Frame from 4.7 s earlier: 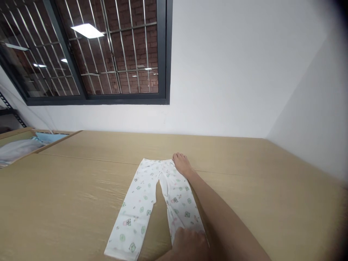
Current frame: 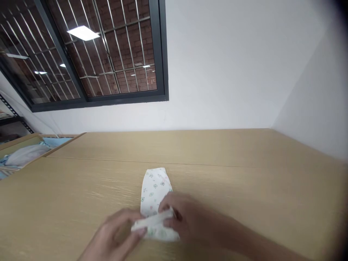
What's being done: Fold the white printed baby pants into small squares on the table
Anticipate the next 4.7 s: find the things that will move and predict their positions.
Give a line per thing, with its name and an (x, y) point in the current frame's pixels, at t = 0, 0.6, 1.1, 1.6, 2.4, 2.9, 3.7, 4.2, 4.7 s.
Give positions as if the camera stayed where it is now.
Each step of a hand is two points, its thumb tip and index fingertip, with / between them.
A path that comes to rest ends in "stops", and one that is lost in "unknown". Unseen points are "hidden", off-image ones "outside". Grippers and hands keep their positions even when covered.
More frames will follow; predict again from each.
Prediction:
white printed baby pants: (156, 207) (161, 194) (157, 193) (158, 195) (158, 194) (156, 183) (158, 177) stops
left hand: (142, 227)/(144, 221) (154, 183)/(153, 173) unknown
right hand: (169, 220)/(162, 215) (162, 167)/(162, 163) (139, 243)/(128, 230) (149, 193)/(142, 181) (157, 189)/(151, 177) (169, 191)/(168, 192) (168, 169)/(168, 165) (158, 182)/(154, 167) (161, 180)/(161, 165)

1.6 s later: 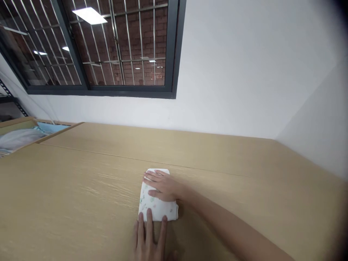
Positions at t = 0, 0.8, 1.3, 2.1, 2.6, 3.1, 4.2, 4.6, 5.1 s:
white printed baby pants: (158, 197) (159, 197) (158, 186) (158, 178) (158, 177) (158, 178) (164, 177) (166, 185) (166, 181)
left hand: (167, 243)/(164, 218) (141, 219)/(148, 212) (147, 192)/(146, 192) (147, 175)/(144, 169) (166, 183)/(160, 168) (159, 184)/(150, 168) (158, 180)/(156, 175) (160, 189)/(157, 180) (172, 214)/(178, 200)
right hand: (149, 195)/(142, 181) (158, 192)/(152, 178) (170, 196)/(169, 197) (170, 171)/(170, 167) (159, 184)/(155, 168) (162, 181)/(162, 166) (172, 167)/(172, 160) (170, 168)/(172, 163) (159, 189)/(150, 180)

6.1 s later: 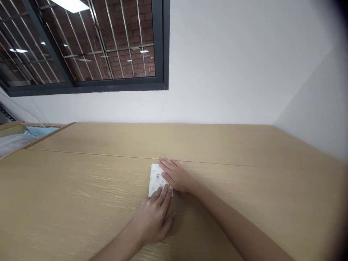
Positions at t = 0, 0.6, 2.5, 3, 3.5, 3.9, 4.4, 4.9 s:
white printed baby pants: (160, 180) (162, 180) hidden hidden (125, 254) (155, 211) (158, 199) (160, 193)
left hand: (172, 215)/(172, 190) (150, 178)/(147, 185) unknown
right hand: (163, 173)/(158, 162) (169, 165)/(167, 160) unknown

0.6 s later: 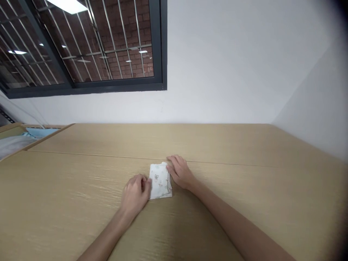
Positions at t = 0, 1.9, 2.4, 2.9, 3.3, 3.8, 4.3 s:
white printed baby pants: (160, 181) hidden hidden (122, 254) (154, 211) (158, 199) (159, 194)

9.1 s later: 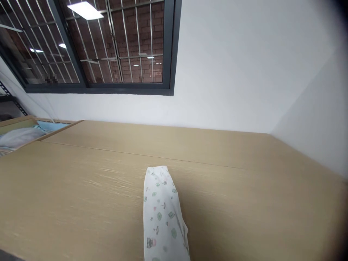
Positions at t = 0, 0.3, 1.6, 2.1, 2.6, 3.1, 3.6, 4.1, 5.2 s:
white printed baby pants: hidden hidden (161, 190) (161, 193) (161, 192) (159, 179) (158, 174) (160, 174) (161, 168)

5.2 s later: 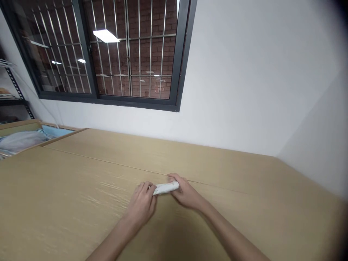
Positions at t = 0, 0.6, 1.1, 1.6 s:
white printed baby pants: (166, 188) (164, 204) (161, 202) (161, 200)
left hand: (153, 193)/(158, 191) (152, 209)/(155, 195) (170, 233)/(176, 210) (170, 244)/(178, 221)
right hand: (173, 189)/(168, 178) (165, 185)/(168, 179) (163, 189)/(157, 180) (154, 224)/(140, 211)

